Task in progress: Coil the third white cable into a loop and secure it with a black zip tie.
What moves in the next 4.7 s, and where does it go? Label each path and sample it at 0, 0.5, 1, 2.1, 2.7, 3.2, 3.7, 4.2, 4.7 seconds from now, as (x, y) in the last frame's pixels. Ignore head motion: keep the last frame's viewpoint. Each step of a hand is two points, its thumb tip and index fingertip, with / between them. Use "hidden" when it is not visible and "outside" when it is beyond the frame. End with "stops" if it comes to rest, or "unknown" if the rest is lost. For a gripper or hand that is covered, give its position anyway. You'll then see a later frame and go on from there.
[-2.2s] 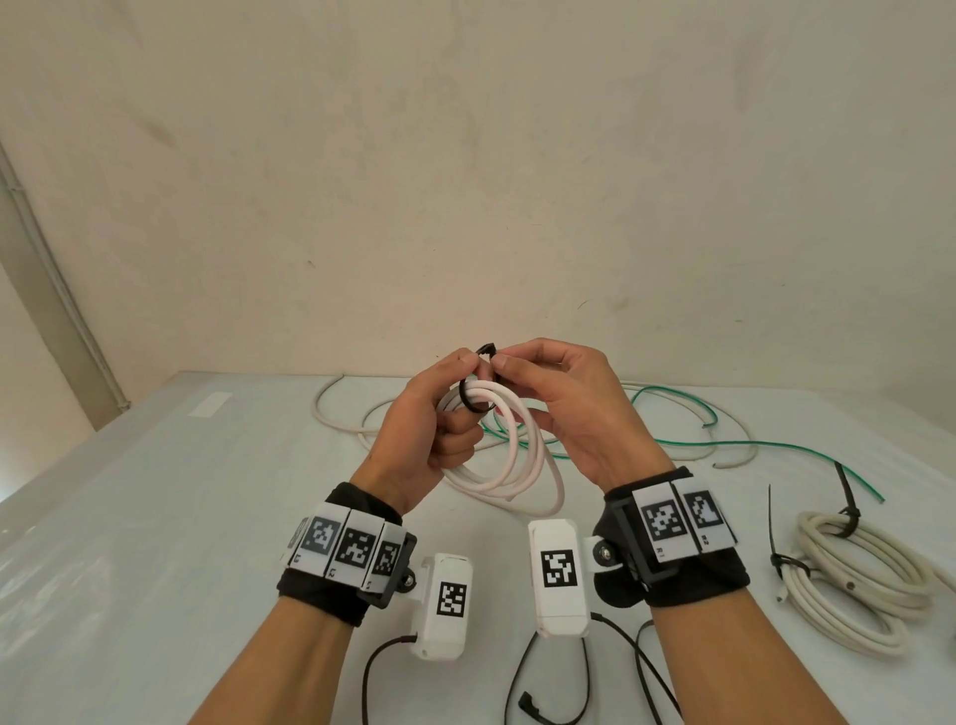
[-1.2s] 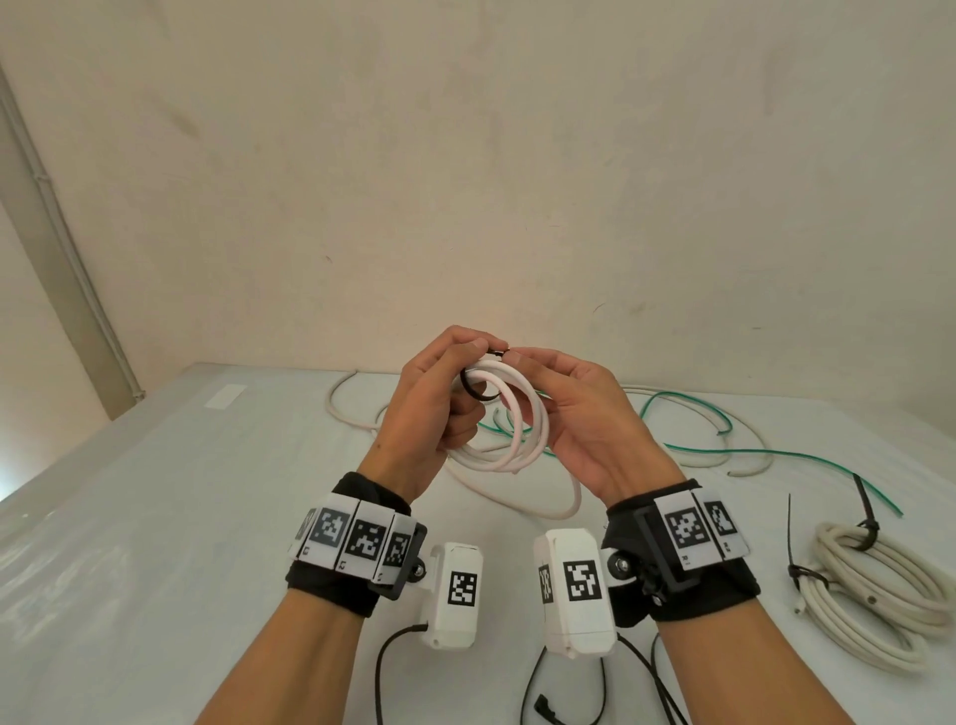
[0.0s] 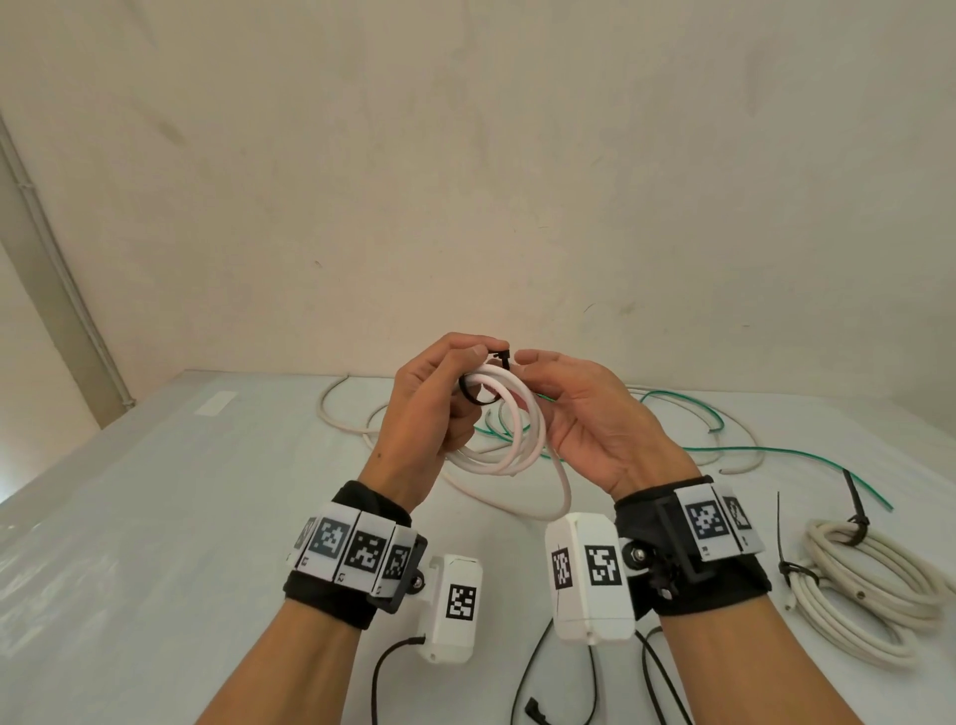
white coiled cable: (502, 420) (501, 423) (507, 436) (502, 449) (497, 454) (500, 458) (523, 444) (508, 431) (517, 439)
black zip tie: (478, 377) (474, 381) (486, 386) (518, 400) (498, 427) (506, 373) (528, 331) (492, 331) (515, 341)
left hand: (476, 355)/(500, 352) (477, 358)/(483, 373) (485, 372)/(508, 369) (513, 396)/(508, 398) (505, 390)/(491, 405) (498, 397)/(487, 409) (512, 372)/(500, 382) (498, 367)/(505, 361) (506, 375)/(514, 386)
right hand: (515, 369)/(513, 357) (507, 367)/(509, 363) (514, 368)/(513, 362) (511, 383)/(521, 391) (518, 379)/(518, 386) (507, 355)/(506, 352) (516, 337)/(511, 337) (496, 343)/(486, 337) (512, 344)/(502, 344)

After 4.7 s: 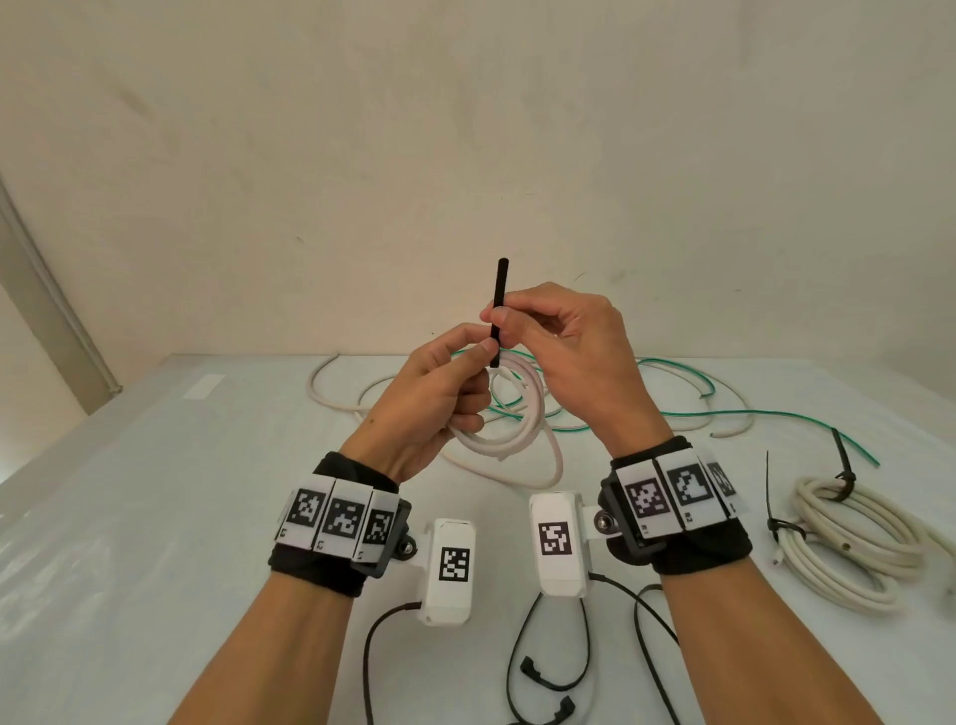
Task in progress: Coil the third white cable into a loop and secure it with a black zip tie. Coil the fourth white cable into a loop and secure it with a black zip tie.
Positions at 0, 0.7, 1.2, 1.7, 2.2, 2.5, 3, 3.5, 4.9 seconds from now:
white coiled cable: (508, 408) (478, 358) (619, 379) (872, 506) stops
black zip tie: (499, 303) (451, 275) (611, 294) (865, 444) (877, 443) stops
white cable: (517, 483) (517, 483) (517, 483) (554, 432) (543, 324) (547, 224) (491, 240) (428, 238) (429, 331)
left hand: (495, 345)/(503, 355) (442, 336)/(461, 315) (564, 373)/(567, 397) (563, 443)/(542, 467) (520, 377)/(539, 377) (469, 274)/(495, 275) (405, 239)/(439, 236) (281, 329)/(317, 325) (404, 250)/(445, 282)
right hand: (500, 312)/(490, 312) (508, 349)/(502, 356) (642, 371)/(640, 368) (889, 494)/(909, 507) (748, 407)/(754, 426) (628, 477)/(635, 444) (520, 442)/(540, 429) (582, 356)/(562, 379) (536, 300)/(491, 346)

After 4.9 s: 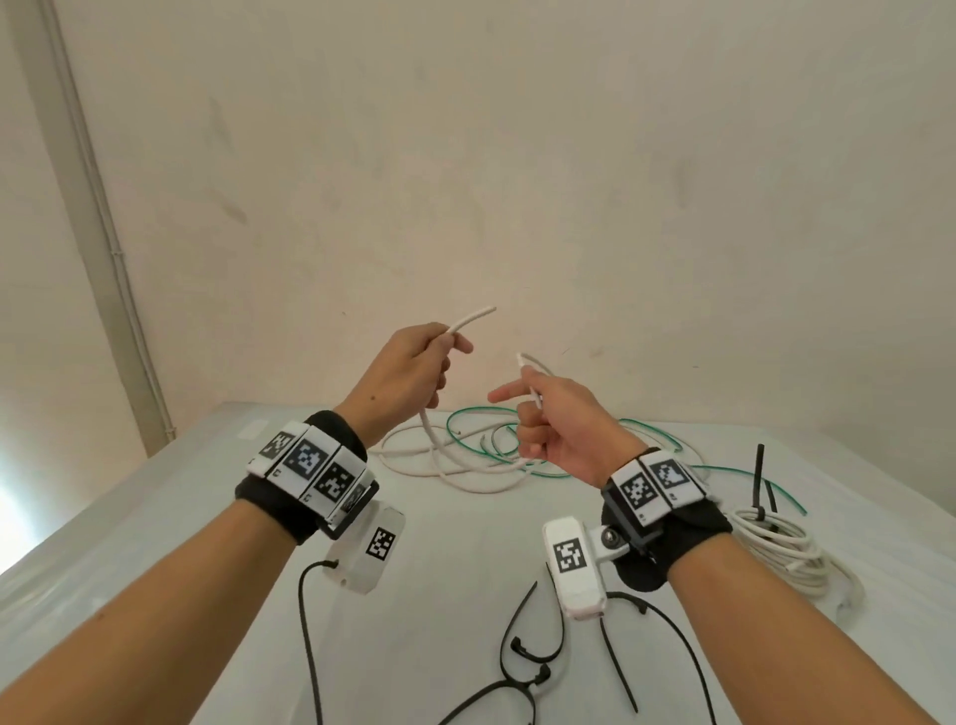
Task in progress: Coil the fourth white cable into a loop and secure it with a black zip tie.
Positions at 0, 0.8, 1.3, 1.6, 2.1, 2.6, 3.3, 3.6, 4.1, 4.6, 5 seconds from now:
white cable: (456, 389) (466, 390) (459, 402) (452, 403) (463, 413) (470, 412) (486, 401) (493, 406) (499, 409) stops
left hand: (440, 335)/(465, 356) (462, 347)/(479, 371) (459, 361)/(469, 394) (445, 352)/(458, 380) (456, 356)/(472, 371) (461, 352)/(478, 380) (468, 354)/(467, 385) (474, 359)/(476, 392) (510, 435)/(508, 454) (502, 448)/(505, 440) (512, 431)/(507, 448)
right hand: (526, 371)/(495, 401) (503, 352)/(508, 352) (536, 355)/(523, 368) (511, 397)/(499, 413) (487, 372)/(465, 384) (492, 368)/(482, 392) (516, 356)/(495, 375) (523, 359)/(505, 375) (529, 362)/(512, 375) (530, 378)/(519, 398) (536, 374)/(521, 395)

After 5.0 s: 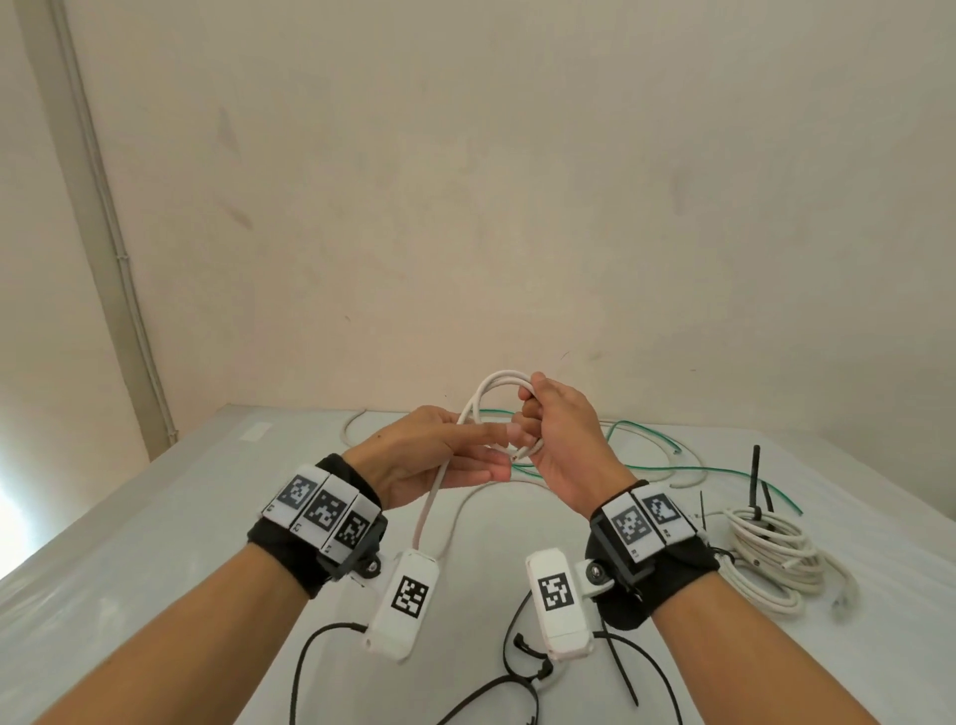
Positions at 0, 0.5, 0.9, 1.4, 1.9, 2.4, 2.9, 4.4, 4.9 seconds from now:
white cable: (497, 414) (492, 415) (503, 411) (512, 399) (490, 399) (474, 385) (470, 412) (491, 420) (496, 414)
left hand: (516, 431)/(511, 447) (518, 471)/(516, 471) (511, 406)/(499, 440) (481, 411)/(512, 426) (479, 396)/(477, 402) (459, 365)/(457, 382) (456, 414)/(464, 426) (480, 439)/(506, 439) (473, 427)/(492, 426)
right hand: (538, 376)/(524, 397) (510, 370)/(519, 400) (533, 367)/(529, 389) (546, 357)/(543, 392) (528, 363)/(512, 390) (497, 361)/(479, 395) (483, 362)/(473, 401) (503, 365)/(509, 396) (509, 363)/(527, 357)

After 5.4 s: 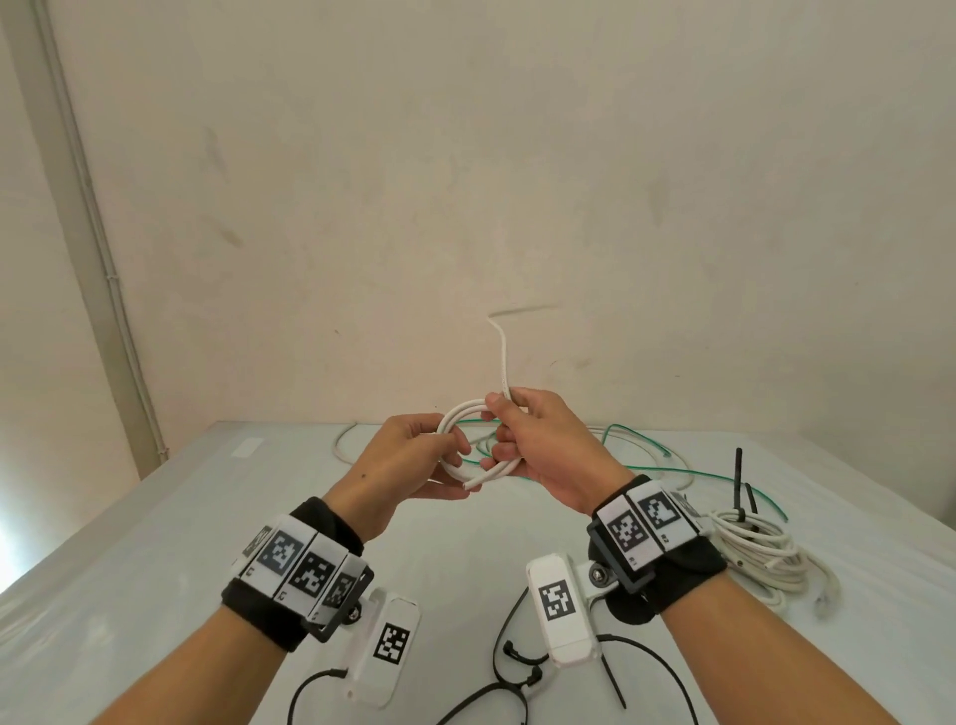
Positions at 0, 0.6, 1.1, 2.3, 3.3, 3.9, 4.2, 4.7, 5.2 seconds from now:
white cable: (480, 439) (482, 429) (473, 413) (435, 368) (478, 475) (490, 482) (490, 497) (494, 507) (473, 466)
left hand: (448, 453)/(466, 458) (459, 422)/(474, 380) (462, 382)/(447, 408) (406, 315)/(409, 345) (492, 413)/(477, 438) (510, 436)/(488, 456) (513, 446)/(506, 468) (509, 455)/(507, 470) (476, 415)/(457, 438)
right hand: (488, 394)/(479, 418) (479, 386)/(469, 415) (479, 366)/(479, 381) (470, 390)/(435, 471) (493, 410)/(464, 413) (512, 389)/(495, 403) (496, 415)/(483, 426) (482, 426)/(478, 433) (494, 414)/(469, 444)

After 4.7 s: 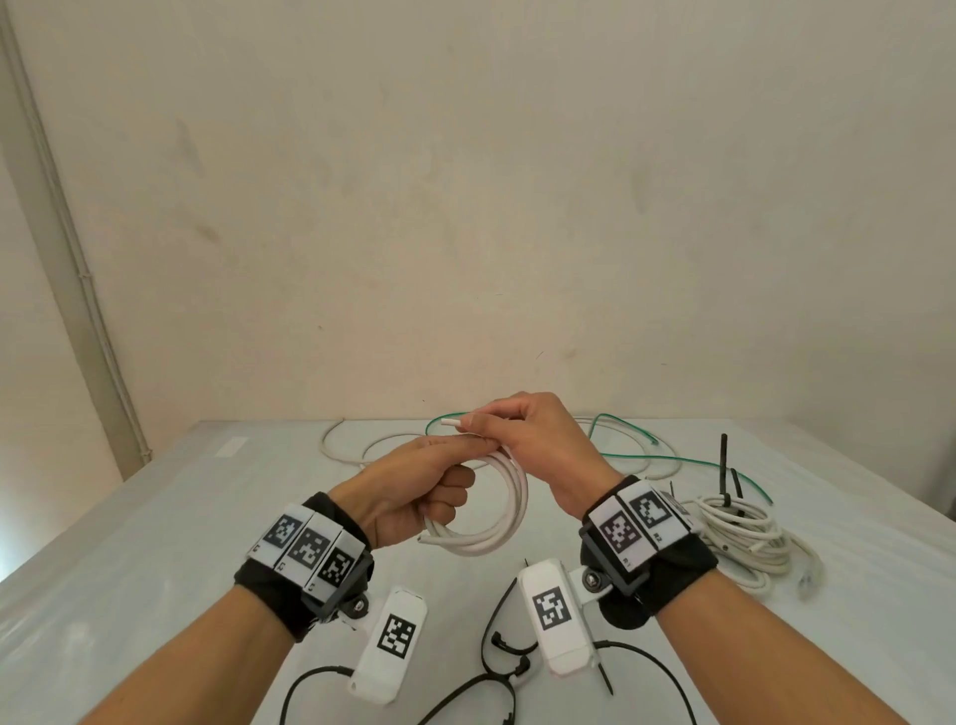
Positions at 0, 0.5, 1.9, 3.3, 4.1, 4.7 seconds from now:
white cable: (478, 499) (457, 459) (482, 476) (528, 485) (520, 475) (492, 505)
black zip tie: (482, 640) (482, 640) (482, 640) (482, 640) (433, 542) (456, 452)
left hand: (493, 447)/(490, 462) (460, 408)/(440, 431) (470, 385)/(484, 448) (498, 606)/(474, 616) (436, 515)/(428, 518) (460, 467)/(457, 473)
right hand: (465, 418)/(461, 425) (477, 406)/(453, 437) (459, 415)/(483, 457) (534, 433)/(547, 462) (530, 422)/(542, 453) (491, 444)/(505, 477)

